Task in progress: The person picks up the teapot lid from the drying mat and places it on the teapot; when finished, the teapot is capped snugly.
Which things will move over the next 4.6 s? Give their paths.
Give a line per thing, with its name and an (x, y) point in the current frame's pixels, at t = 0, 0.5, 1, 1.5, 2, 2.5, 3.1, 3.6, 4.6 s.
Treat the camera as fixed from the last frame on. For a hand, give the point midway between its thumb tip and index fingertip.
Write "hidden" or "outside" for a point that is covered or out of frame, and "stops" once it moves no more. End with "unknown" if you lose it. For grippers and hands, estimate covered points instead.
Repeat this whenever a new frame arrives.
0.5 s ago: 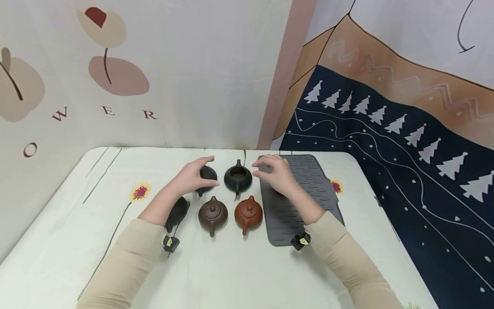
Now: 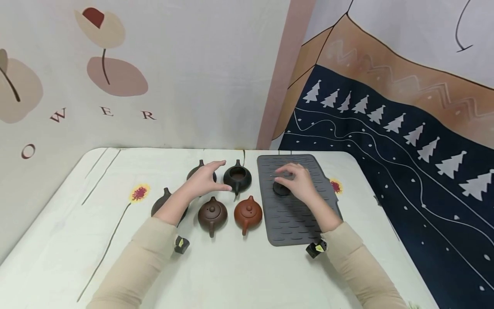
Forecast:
round black teapot lid: (281, 188) (281, 188) (282, 187) (282, 187) (279, 182) (267, 172) (247, 169) (239, 172) (238, 174)
right hand: (269, 176) (276, 181) (276, 183) (276, 186) (274, 181) (261, 171) (242, 167) (233, 168) (230, 170)

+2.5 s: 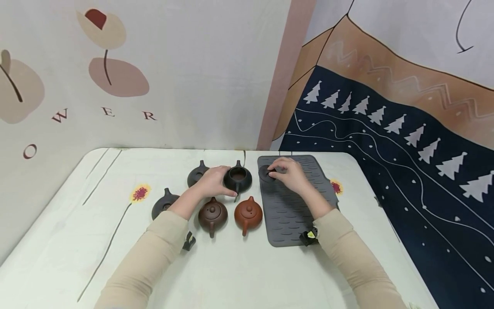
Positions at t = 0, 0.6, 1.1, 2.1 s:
round black teapot lid: (267, 173) (248, 169) (240, 172) (238, 174)
right hand: (262, 172) (242, 167) (233, 168) (231, 170)

